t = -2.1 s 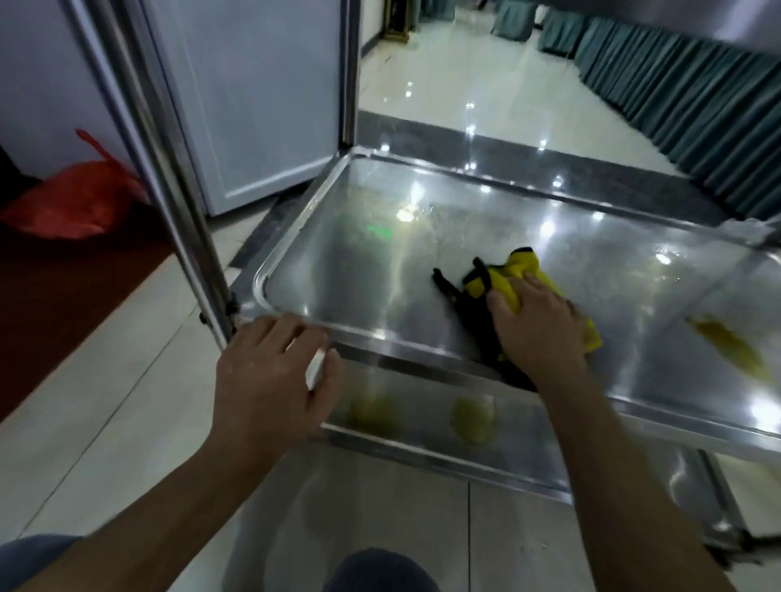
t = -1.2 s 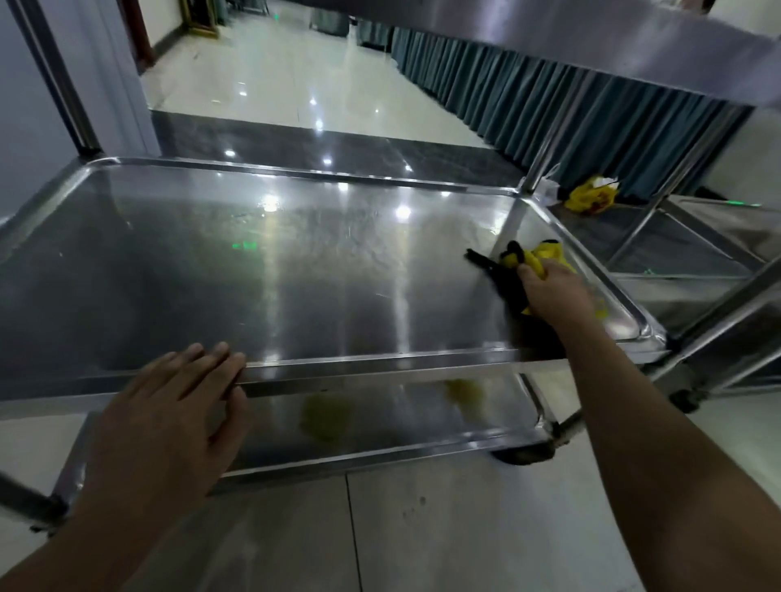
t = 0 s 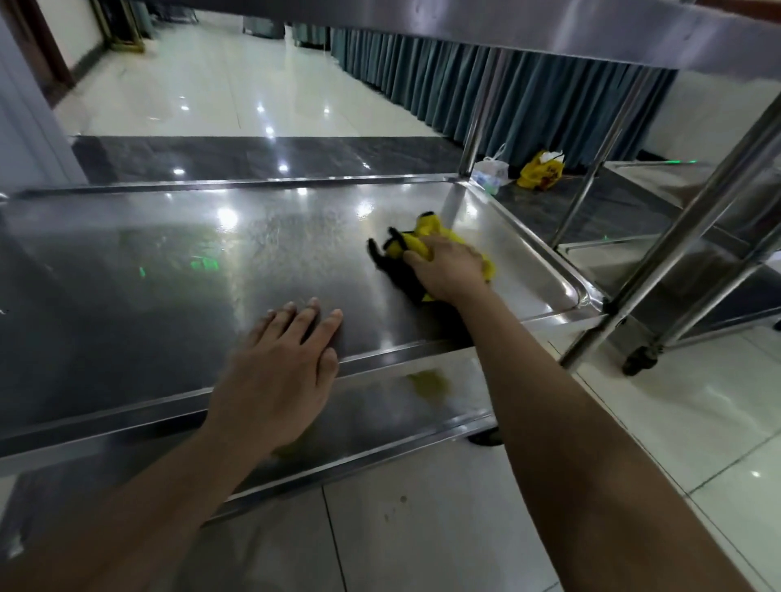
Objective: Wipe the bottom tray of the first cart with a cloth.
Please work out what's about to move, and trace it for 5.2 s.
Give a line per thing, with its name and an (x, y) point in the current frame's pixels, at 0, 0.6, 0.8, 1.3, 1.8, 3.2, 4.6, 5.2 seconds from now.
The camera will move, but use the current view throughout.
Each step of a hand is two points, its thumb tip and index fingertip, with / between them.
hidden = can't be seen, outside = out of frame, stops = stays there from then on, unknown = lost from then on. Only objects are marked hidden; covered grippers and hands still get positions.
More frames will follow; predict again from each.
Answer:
yellow cloth with black trim: (427, 248) (511, 290) (542, 281) (369, 307) (282, 318) outside (187, 305) (373, 301)
left hand: (327, 348)/(332, 311) (324, 349)/(326, 320) (326, 349)/(330, 317) (296, 336)/(295, 314) outside outside unknown
right hand: (408, 256)/(416, 248) (503, 294)/(507, 289) (530, 286)/(537, 286) (358, 318)/(357, 299) (251, 346)/(254, 317) outside (139, 339)/(174, 313) (366, 317)/(371, 310)

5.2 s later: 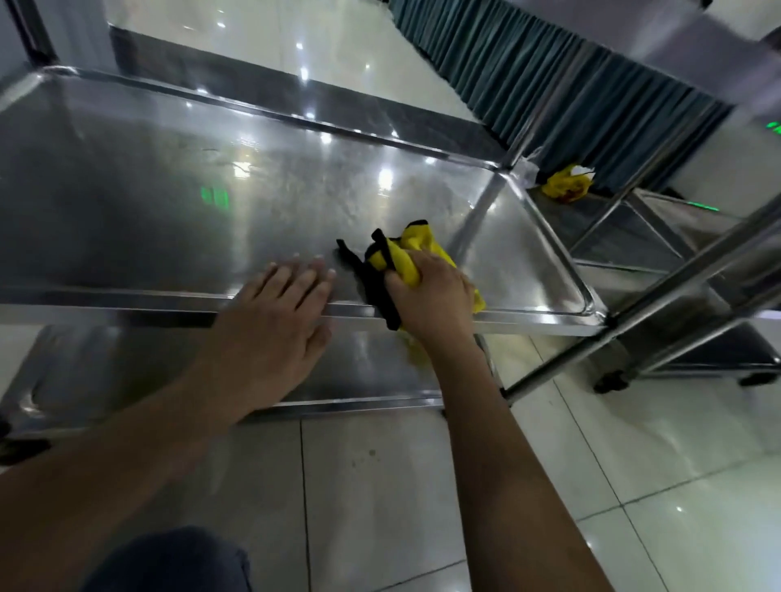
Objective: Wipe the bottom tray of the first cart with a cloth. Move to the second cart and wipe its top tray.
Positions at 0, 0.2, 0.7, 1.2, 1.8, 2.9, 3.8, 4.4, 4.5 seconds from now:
yellow cloth with black trim: (405, 260) (505, 273) (452, 286) (347, 228) hidden hidden hidden outside outside
left hand: (316, 310)/(309, 269) (329, 313)/(323, 273) (329, 315)/(325, 266) (170, 300)/(210, 234) unknown
right hand: (397, 273)/(400, 268) (505, 282)/(513, 283) (434, 306)/(452, 303) (337, 245)/(355, 218) unknown

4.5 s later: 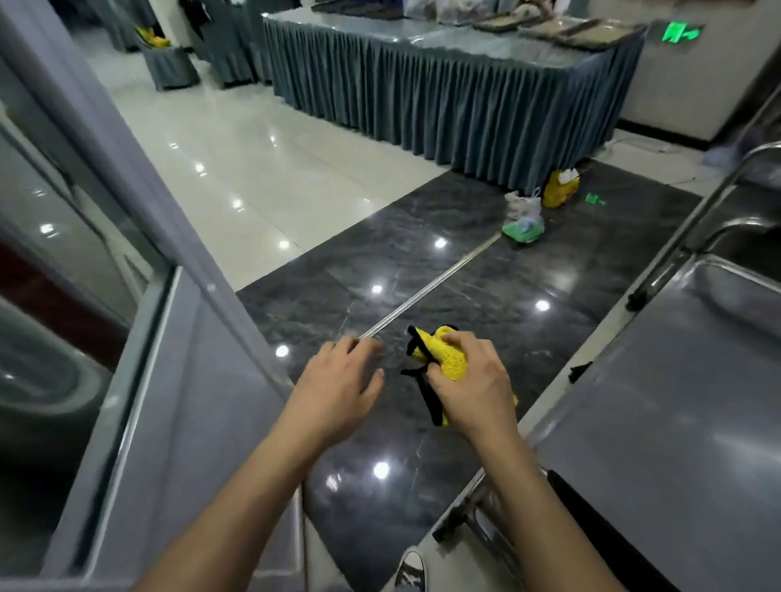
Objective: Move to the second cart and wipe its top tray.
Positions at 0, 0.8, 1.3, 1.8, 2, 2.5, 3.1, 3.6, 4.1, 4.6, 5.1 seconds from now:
yellow cloth with black trim: (442, 356) (498, 225) (584, 235) (578, 273) (566, 276) (604, 324) (689, 368) (676, 353) (662, 365) (668, 375) (652, 373)
left hand: (381, 370)/(379, 348) (468, 208)/(479, 199) (566, 210)/(589, 203) (571, 243)/(592, 249) (560, 249)/(576, 256) (585, 313)/(602, 319) (621, 335)/(650, 327) (617, 336)/(651, 315) (617, 338)/(651, 318) stops
right hand: (431, 365)/(441, 334) (489, 226)/(505, 216) (576, 232)/(599, 231) (571, 268)/(589, 274) (560, 271)/(577, 277) (601, 319)/(616, 326) (679, 360)/(698, 372) (668, 347)/(688, 349) (649, 359)/(669, 363) (656, 366)/(677, 374) (634, 367)/(653, 373)

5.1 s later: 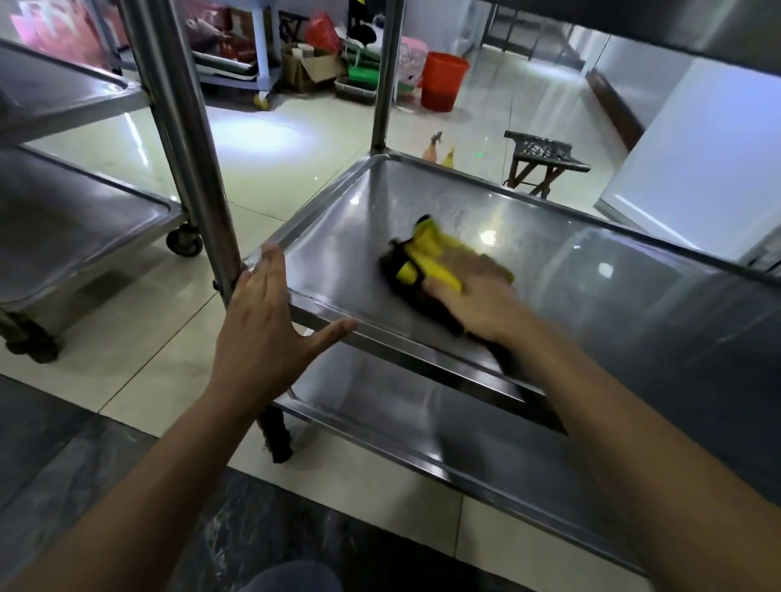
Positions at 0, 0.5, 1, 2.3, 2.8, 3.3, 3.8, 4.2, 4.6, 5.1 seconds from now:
yellow cloth with black trim: (432, 261) (425, 290) (462, 310) (531, 307) (544, 293) (687, 341) (549, 334) outside (773, 406) (735, 341)
left hand: (353, 322)/(276, 242) (358, 323)/(283, 244) (362, 324)/(290, 245) (470, 329)/(448, 284) (468, 330)/(448, 280) (468, 329)/(444, 281) (463, 329)/(437, 287) (484, 340)/(444, 300) (737, 421)/(707, 358) (743, 429)/(700, 365)
right hand: (418, 293)/(414, 264) (425, 320)/(415, 289) (467, 343)/(454, 311) (525, 337)/(518, 309) (543, 308)/(544, 288) (662, 344)/(669, 330) (541, 365)/(537, 328) (761, 428)/(756, 399) (773, 421)/(766, 390) (735, 356)/(721, 335)

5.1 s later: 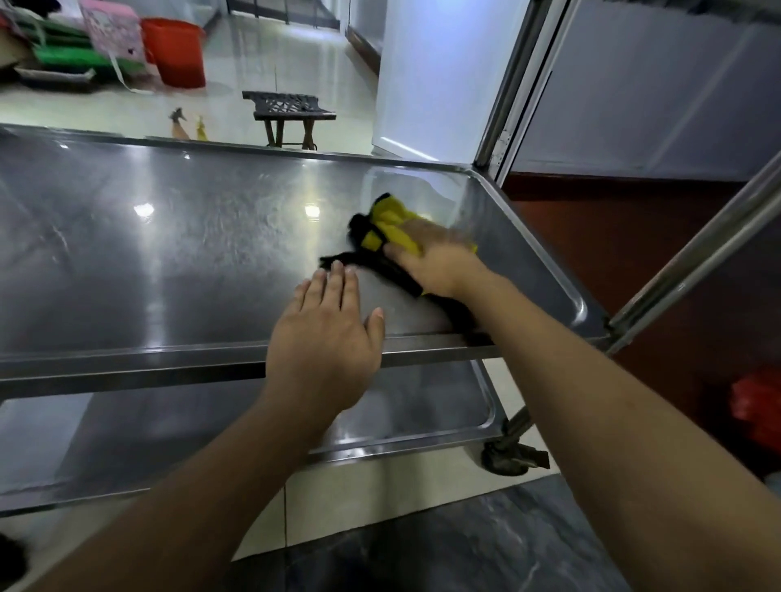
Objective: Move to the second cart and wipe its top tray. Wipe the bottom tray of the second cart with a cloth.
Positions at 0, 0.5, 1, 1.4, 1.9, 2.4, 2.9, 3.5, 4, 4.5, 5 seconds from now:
yellow cloth with black trim: (393, 232) (402, 218) (403, 282) (533, 287) (537, 302) (398, 327) (485, 467) (457, 386) (368, 355) (398, 348) (444, 366)
left hand: (376, 309)/(346, 264) (379, 310)/(348, 264) (388, 300)/(340, 259) (393, 302)/(345, 260) (391, 297)/(345, 255) (354, 428)/(362, 364) (348, 533)/(356, 485) (349, 506)/(335, 446) (345, 503)/(333, 444) (347, 501)/(333, 446) (348, 510)/(333, 451)
right hand: (388, 245)/(390, 230) (409, 227)/(416, 216) (388, 306)/(384, 284) (521, 303)/(524, 302) (530, 314)/(544, 321) (390, 360)/(397, 318) (479, 478)/(489, 445) (444, 392)/(456, 377) (360, 368)/(359, 346) (373, 364)/(380, 346) (429, 381)/(439, 364)

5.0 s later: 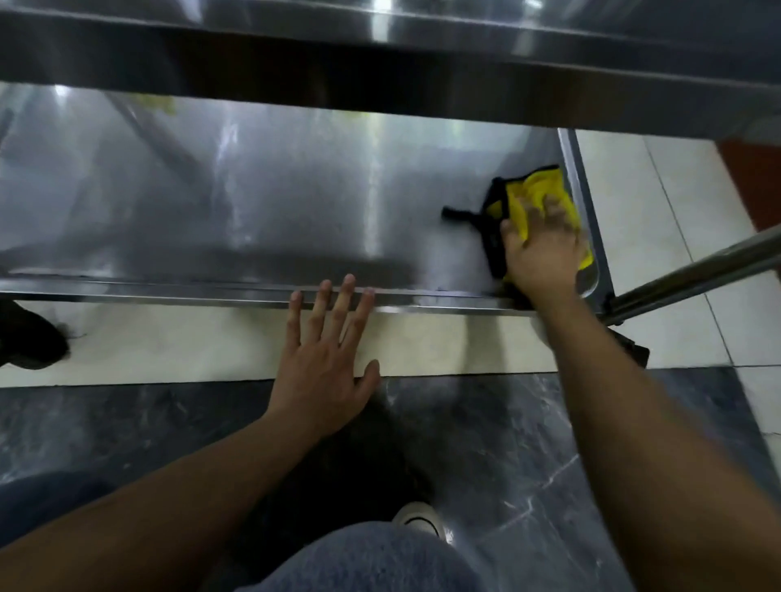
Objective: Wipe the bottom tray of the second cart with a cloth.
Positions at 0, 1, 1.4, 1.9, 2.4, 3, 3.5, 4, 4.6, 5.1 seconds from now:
yellow cloth with black trim: (535, 210) (402, 189) (407, 252) (396, 257) (401, 250) (120, 169) outside (194, 226) outside (38, 164)
left hand: (375, 361)/(363, 292) (377, 360)/(367, 287) (327, 334)/(320, 269) (70, 329)/(24, 268) (35, 326)/outside (2, 310)/outside (1, 330)/outside (11, 332)/outside (19, 331)/outside (29, 336)/outside
right hand: (507, 227)/(526, 207) (388, 220)/(387, 185) (392, 282)/(397, 246) (379, 283)/(406, 245) (384, 278)/(427, 242) (131, 207)/(129, 157) (9, 224)/(2, 179) (192, 256)/(214, 219) outside (28, 204)/(47, 161)

